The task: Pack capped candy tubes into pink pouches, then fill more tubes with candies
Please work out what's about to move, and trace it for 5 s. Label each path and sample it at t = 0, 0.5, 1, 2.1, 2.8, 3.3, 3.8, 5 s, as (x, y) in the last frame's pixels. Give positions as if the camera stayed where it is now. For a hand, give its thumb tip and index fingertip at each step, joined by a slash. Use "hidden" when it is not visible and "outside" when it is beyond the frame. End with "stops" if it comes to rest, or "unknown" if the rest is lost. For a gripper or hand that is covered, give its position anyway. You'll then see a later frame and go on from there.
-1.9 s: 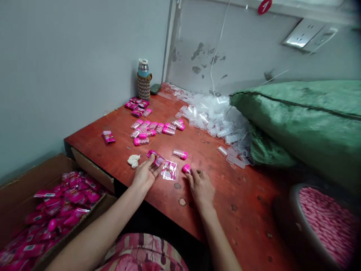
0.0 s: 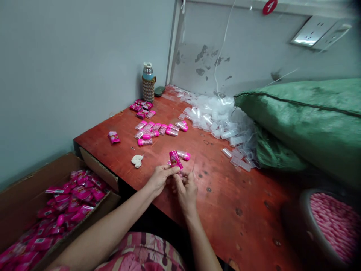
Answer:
pink pouch: (175, 160) (175, 164) (171, 170) hidden hidden hidden hidden hidden
pink-capped candy tube: (178, 170) (176, 172) (173, 177) hidden hidden hidden hidden hidden
pink pouch: hidden hidden hidden (173, 171) (172, 178) (161, 170) (163, 165) (168, 165)
pink-capped candy tube: (183, 155) (183, 155) (183, 155) (183, 155) (183, 155) (178, 153) hidden (179, 177)
left hand: (179, 168)/(180, 171) (177, 170)/(177, 175) (174, 177)/(175, 181) (172, 173)/(174, 167) (173, 177)/(174, 180) (164, 167)/(160, 172) (162, 161)/(162, 163) (168, 162)/(168, 164)
right hand: (177, 175)/(180, 175) (175, 178)/(178, 178) (174, 180)/(177, 178) (188, 177)/(187, 181) (175, 174)/(176, 171) (177, 151)/(186, 154) unknown

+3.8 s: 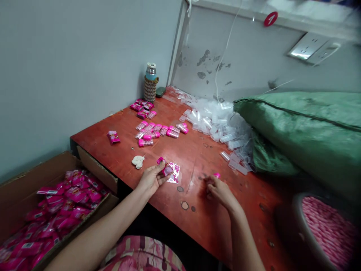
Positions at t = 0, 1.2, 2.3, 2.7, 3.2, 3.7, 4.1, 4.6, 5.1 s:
pink pouch: (165, 166) (170, 167) (174, 165) (136, 162) hidden hidden hidden hidden hidden
pink-capped candy tube: hidden (181, 180) (178, 178) (145, 165) hidden hidden hidden hidden hidden
pink pouch: hidden hidden hidden hidden (175, 171) (181, 172) (169, 170) (156, 162) (157, 158)
pink-capped candy tube: hidden hidden hidden hidden hidden hidden (183, 124) (182, 132) (190, 144)
left hand: (164, 163)/(164, 165) (171, 165)/(170, 166) (179, 171)/(180, 175) (143, 175)/(152, 171) (174, 174)/(176, 168) (179, 176)/(178, 166) (169, 168)/(168, 172) (156, 158)/(156, 161) (156, 157)/(155, 157)

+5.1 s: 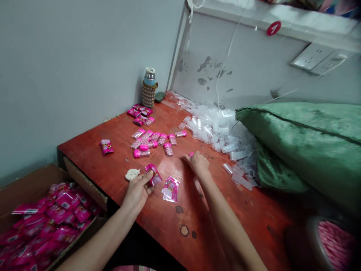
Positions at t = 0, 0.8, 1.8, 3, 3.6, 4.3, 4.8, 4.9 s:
pink pouch: (153, 174) (162, 173) (170, 173) (141, 179) hidden hidden hidden hidden
pink-capped candy tube: (191, 157) (169, 193) (174, 195) (151, 192) hidden hidden hidden hidden
pink pouch: hidden hidden hidden hidden (174, 190) (171, 195) (163, 186) (162, 185)
left hand: (152, 174)/(151, 173) (160, 171)/(160, 171) (173, 182)/(172, 187) (142, 194)/(149, 192) (172, 193)/(176, 187) (173, 191)/(173, 195) (164, 181)/(158, 190) (163, 180)/(159, 187)
right hand: (188, 155)/(196, 156) (174, 191)/(177, 181) (176, 190)/(181, 179) (172, 200)/(176, 197) (189, 198)/(187, 199) (179, 178)/(179, 177) (176, 129)/(183, 132) (176, 132)/(182, 132)

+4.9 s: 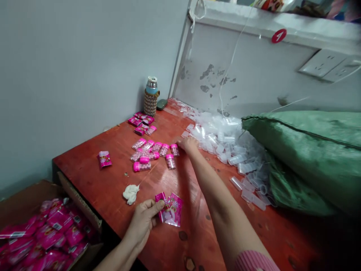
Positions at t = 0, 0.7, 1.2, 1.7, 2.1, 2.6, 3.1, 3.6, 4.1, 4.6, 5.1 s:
pink pouch: (163, 207) (167, 198) (180, 209) (183, 205) (186, 208) (186, 216) (135, 216) hidden hidden hidden hidden
pink-capped candy tube: (181, 142) (189, 241) (194, 258) (190, 248) (192, 248) (195, 257) (148, 250) hidden hidden hidden hidden
pink pouch: hidden hidden hidden hidden hidden hidden hidden (177, 213) (182, 218) (162, 212) (150, 190)
pink-capped candy tube: (170, 161) (170, 161) (170, 161) (170, 161) (170, 161) (170, 161) (170, 161) (170, 161) (170, 161) (170, 161) (175, 195)
left hand: (165, 202)/(160, 210) (165, 195)/(165, 197) (180, 212)/(179, 211) (189, 224)/(188, 227) (191, 226)/(191, 232) (190, 233)/(190, 243) (139, 247)/(150, 235) (176, 214)/(180, 207) (178, 224)/(180, 209) (161, 211)/(160, 215) (149, 190)/(149, 189)
right hand: (178, 142)/(185, 142) (187, 238)/(182, 244) (188, 249)/(181, 255) (185, 242)/(180, 247) (187, 242)/(181, 246) (190, 243)/(182, 243) (186, 242)/(183, 238) (192, 236)/(188, 240) (188, 217)/(191, 205) (168, 168)/(173, 166) (174, 201)/(170, 208)

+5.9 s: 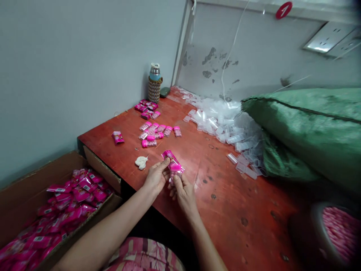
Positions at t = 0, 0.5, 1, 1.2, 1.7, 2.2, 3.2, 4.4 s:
pink pouch: hidden hidden hidden hidden (178, 175) (183, 174) (161, 162) (176, 158)
left hand: (170, 159)/(169, 162) (176, 164)/(174, 170) (176, 168)/(176, 174) (173, 173)/(175, 178) (175, 175)/(176, 164) (178, 175)/(182, 169) (161, 161)/(159, 164) (180, 165)/(178, 164)
right hand: (175, 176)/(172, 181) (175, 176)/(172, 177) (179, 178)/(178, 173) (175, 175)/(177, 173) (191, 173)/(189, 177) (187, 171)/(189, 166) (173, 131)/(178, 129) unknown

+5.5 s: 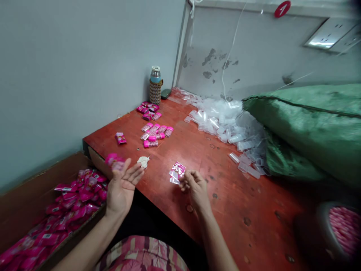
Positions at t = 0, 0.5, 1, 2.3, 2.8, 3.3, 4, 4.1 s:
pink pouch: hidden (179, 173) (182, 171) (126, 166) (142, 157) (158, 155) (164, 151) (164, 152)
pink-capped candy tube: (151, 143) (151, 143) (151, 143) (150, 150) (159, 159) (169, 163) stops
left hand: (127, 169)/(138, 162) (178, 172)/(180, 168) (178, 172)/(180, 167) (121, 164)/(122, 163) (140, 154)/(140, 156) (156, 151)/(155, 153) (166, 153)/(165, 154) (169, 155)/(167, 154)
right hand: (186, 174)/(186, 175) (193, 174)/(191, 179) (185, 168)/(190, 164) (149, 152)/(146, 150) (165, 161)/(164, 156) (170, 170)/(171, 176) (172, 171)/(172, 176) (172, 172)/(172, 176)

